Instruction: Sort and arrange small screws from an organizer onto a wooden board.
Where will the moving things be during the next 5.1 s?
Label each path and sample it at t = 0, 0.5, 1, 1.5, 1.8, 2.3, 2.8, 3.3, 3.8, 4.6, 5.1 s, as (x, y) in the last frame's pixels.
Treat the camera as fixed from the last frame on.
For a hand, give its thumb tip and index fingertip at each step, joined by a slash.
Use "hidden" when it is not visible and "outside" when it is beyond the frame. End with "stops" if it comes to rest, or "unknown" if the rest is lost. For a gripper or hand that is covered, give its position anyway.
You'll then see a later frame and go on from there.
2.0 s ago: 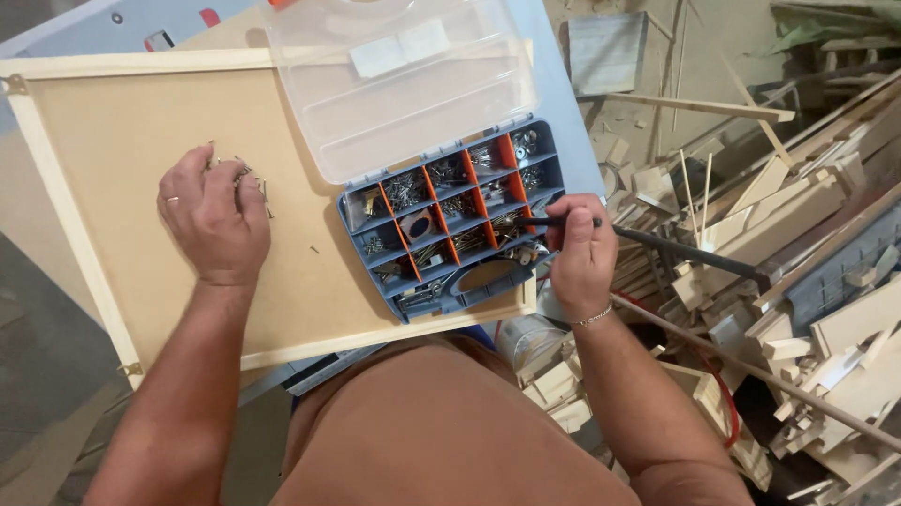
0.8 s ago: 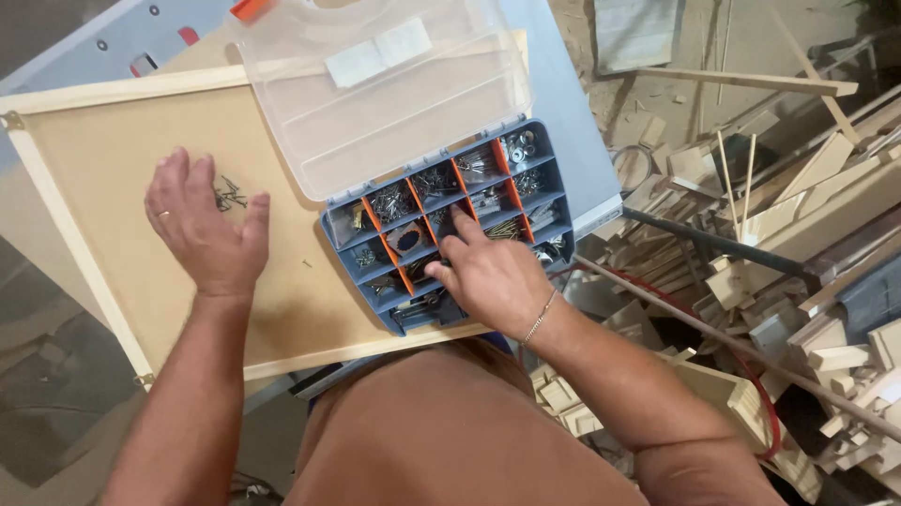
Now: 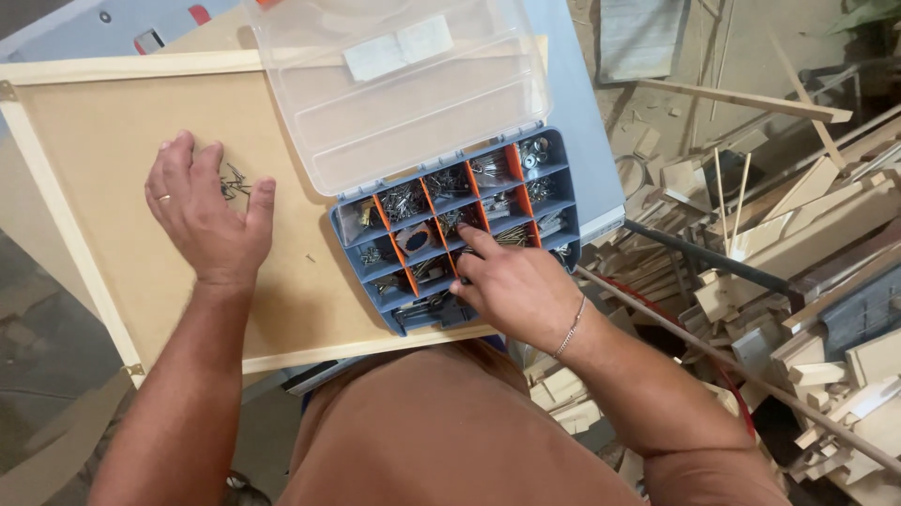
black magnetic pickup tool: hidden hidden hidden hidden hidden hidden (555, 233) (512, 218) (528, 215) (278, 240) (240, 250)
small bunch of brass screws: hidden hidden hidden hidden hidden hidden hidden hidden (468, 223) (235, 261) (167, 302)
left hand: (267, 179)/(222, 152) (268, 179)/(221, 153) (278, 180)/(222, 152) (281, 181)/(225, 152) (281, 180)/(225, 151) (283, 181)/(226, 152) (283, 179)/(229, 152) (280, 180)/(228, 152) (388, 249)/(377, 214) (205, 248)/(232, 250) (135, 275)/(155, 271)
right hand: (455, 287)/(475, 277) (457, 278)/(480, 274) (447, 287)/(462, 277) (459, 284)/(478, 271) (438, 278)/(460, 268) (446, 267)/(465, 257) (553, 224)/(531, 229) (500, 218)/(493, 208) (556, 201)/(536, 202) (321, 203)/(301, 217) (256, 204)/(247, 229)

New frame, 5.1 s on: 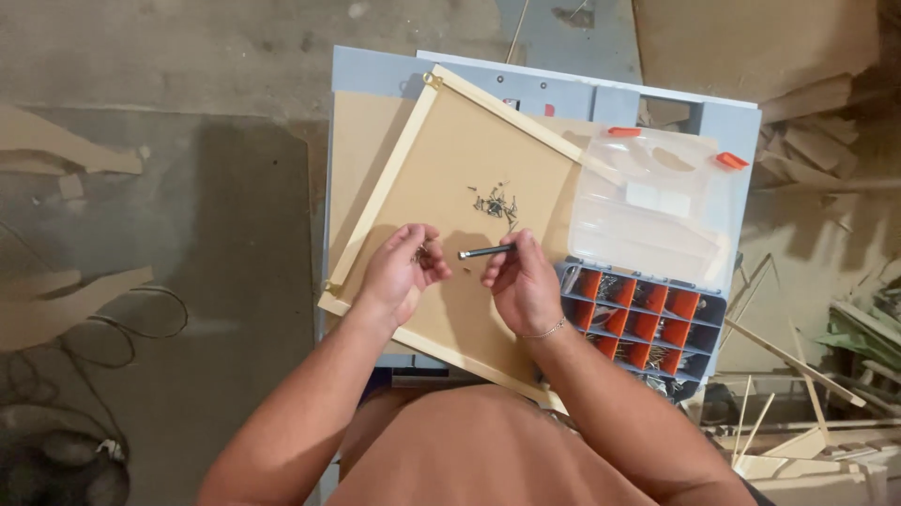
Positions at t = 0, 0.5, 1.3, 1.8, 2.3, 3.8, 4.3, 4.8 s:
black magnetic pickup tool: (489, 250) (489, 244) (439, 235) hidden hidden (429, 302) (419, 284) (432, 274)
small bunch of brass screws: (422, 254) (419, 230) (393, 242) (377, 256) (380, 277) (399, 274) stops
left hand: (419, 224)/(433, 230) (385, 200)/(436, 198) (373, 215)/(411, 212) (371, 234)/(385, 217) (377, 257)/(393, 246) (355, 248)/(419, 241) (367, 247)/(427, 241) (356, 244)/(420, 236)
right hand: (529, 230)/(507, 241) (472, 231)/(462, 238) (420, 236)/(424, 231) (397, 263)/(392, 260) (389, 293)/(380, 287) (408, 292)/(399, 282) (405, 279)/(411, 273) (408, 270)/(408, 263)

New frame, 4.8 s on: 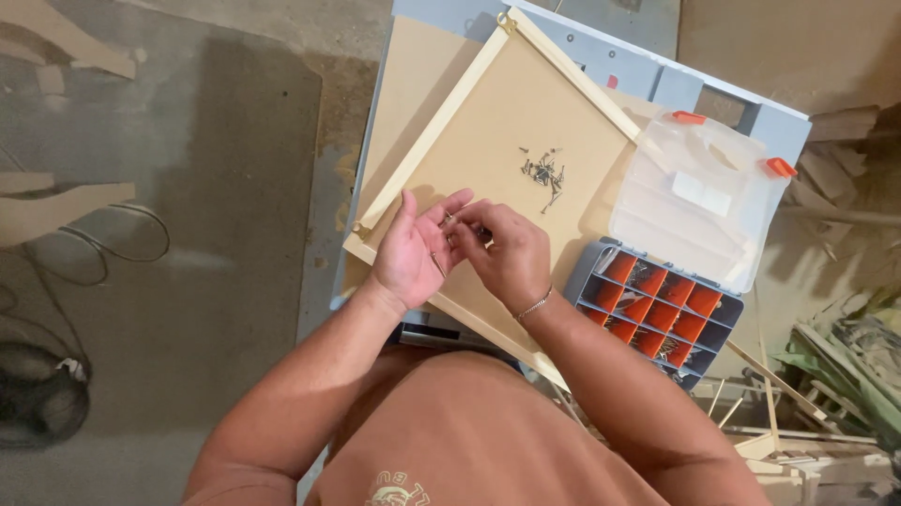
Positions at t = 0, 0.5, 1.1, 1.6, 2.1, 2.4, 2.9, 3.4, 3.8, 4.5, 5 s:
black magnetic pickup tool: (483, 235) (482, 226) (480, 216) (516, 239) (483, 207) (484, 215) (486, 233) (482, 243) (478, 251) (500, 225) (489, 283)
small bunch of brass screws: (446, 225) (432, 240) (415, 257) (407, 243) (409, 247) (408, 250) (421, 253) (443, 249) (429, 268) (422, 257) (440, 244)
left hand: (402, 191)/(469, 193) (393, 202)/(469, 217) (368, 220)/(432, 227) (358, 207)/(422, 209) (356, 211)/(423, 210) (349, 215)/(423, 212) (353, 212)/(440, 215) (386, 205)/(466, 217) (380, 228)/(452, 238) (364, 221)/(440, 224) (357, 208)/(456, 206)
right hand: (457, 227)/(460, 219) (446, 252)/(442, 249) (466, 224)/(472, 216) (503, 235)/(508, 228) (482, 207)/(485, 205) (469, 173)/(473, 171) (463, 224)/(461, 220) (456, 269)/(456, 268) (470, 249)/(476, 242) (496, 226)/(495, 218) (474, 273)/(471, 260)

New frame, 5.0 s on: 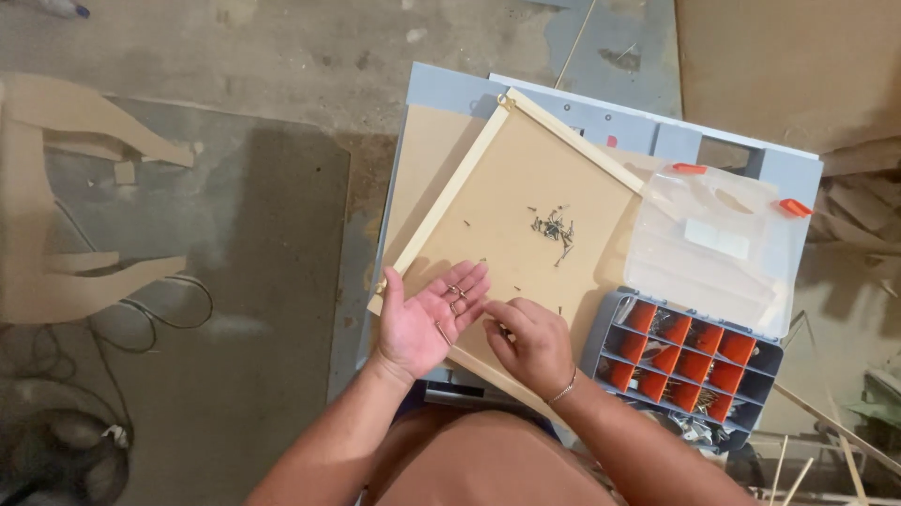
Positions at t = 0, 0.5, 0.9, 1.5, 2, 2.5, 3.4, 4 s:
black magnetic pickup tool: (504, 332) (502, 343) (500, 353) (493, 362) (507, 394) (696, 437) (665, 425) (642, 415)
small bunch of brass screws: (455, 297) (465, 298) (465, 298) (473, 297) (461, 323) hidden hidden (528, 159)
left hand: (377, 267)/(468, 260) (387, 266)/(479, 262) (388, 267)/(479, 263) (390, 269)/(486, 260) (443, 291)/(473, 310) (478, 273)/(502, 295) (526, 165)/(537, 167) (525, 225)/(523, 221)
right hand: (490, 322)/(486, 311) (467, 340)/(463, 330) (475, 342)/(477, 338) (465, 354)/(475, 343) (490, 391)/(497, 388) (673, 423)/(676, 419) (640, 418)/(639, 421) (618, 401)/(619, 398)

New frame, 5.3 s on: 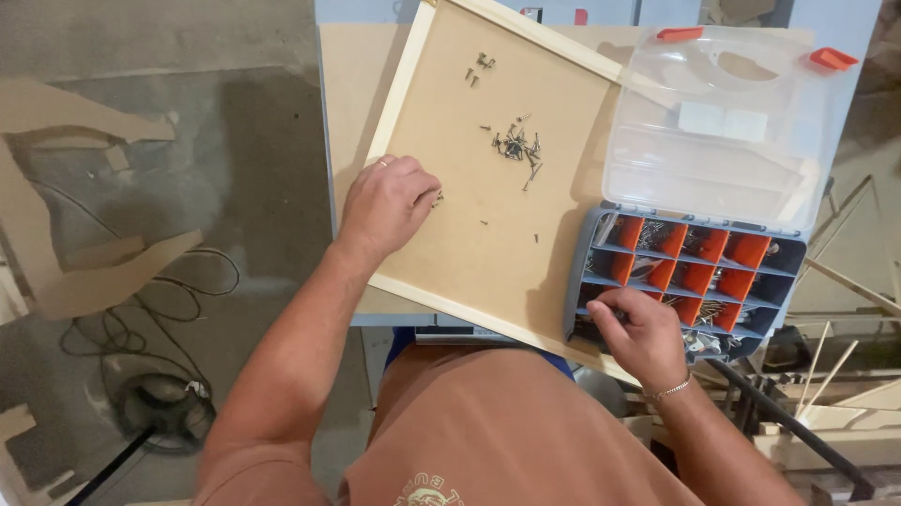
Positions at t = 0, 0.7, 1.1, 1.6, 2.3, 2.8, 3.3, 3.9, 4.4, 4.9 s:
left hand: (432, 194)/(434, 188) (430, 195)/(426, 194) (433, 195)/(425, 199) (434, 191)/(430, 197) (454, 197)/(450, 178) (504, 180)/(507, 143) (514, 156)/(510, 148) (514, 151)/(502, 161) (501, 159)/(494, 166) (436, 167)/(430, 177)
right hand: (593, 306)/(593, 301) (594, 302)/(595, 298) (594, 302)/(594, 299) (594, 300)/(593, 297) (589, 303)/(589, 300) (525, 218)/(533, 201) (533, 219)/(538, 180) (542, 207)/(544, 163) (527, 216)/(528, 193) (495, 285)/(496, 260)

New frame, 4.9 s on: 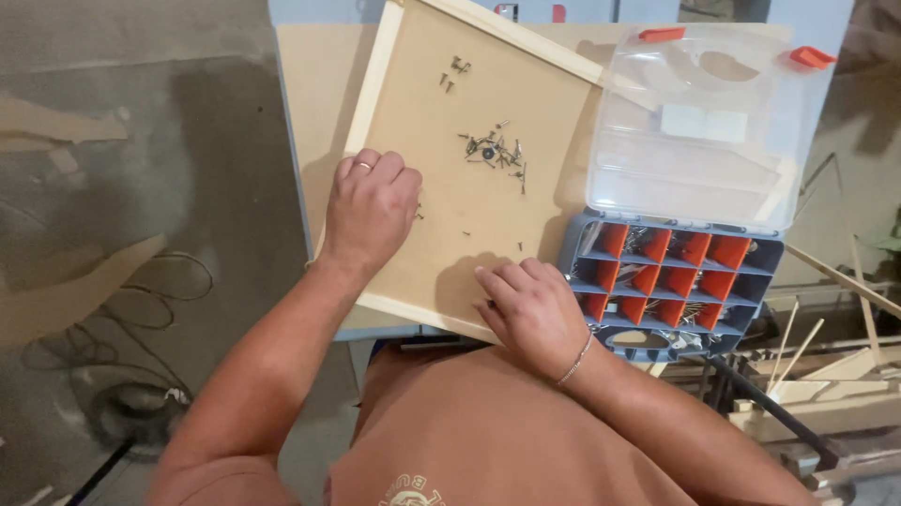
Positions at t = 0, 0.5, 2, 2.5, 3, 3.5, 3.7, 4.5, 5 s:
black magnetic pickup tool: hidden hidden (699, 308) (721, 305) (721, 296) (581, 305) (529, 299) (515, 301) (502, 282)
small bunch of brass screws: hidden hidden hidden hidden (666, 285) (587, 293) (556, 297) (430, 310) (425, 283)
left hand: (412, 182)/(406, 193) (390, 188)/(380, 195) (567, 265)/(558, 268) (597, 282)/(586, 284) (699, 285)/(686, 259) (563, 254)/(556, 297) (504, 268)/(500, 321) (426, 269)/(437, 301) (390, 243)/(448, 252)
right hand: (479, 302)/(479, 277) (466, 319)/(461, 295) (684, 303)/(688, 292) (709, 300)/(702, 290) (749, 294)/(729, 287) (592, 311)/(585, 301) (544, 293)/(528, 289) (523, 272)/(508, 292) (487, 282)/(484, 285)

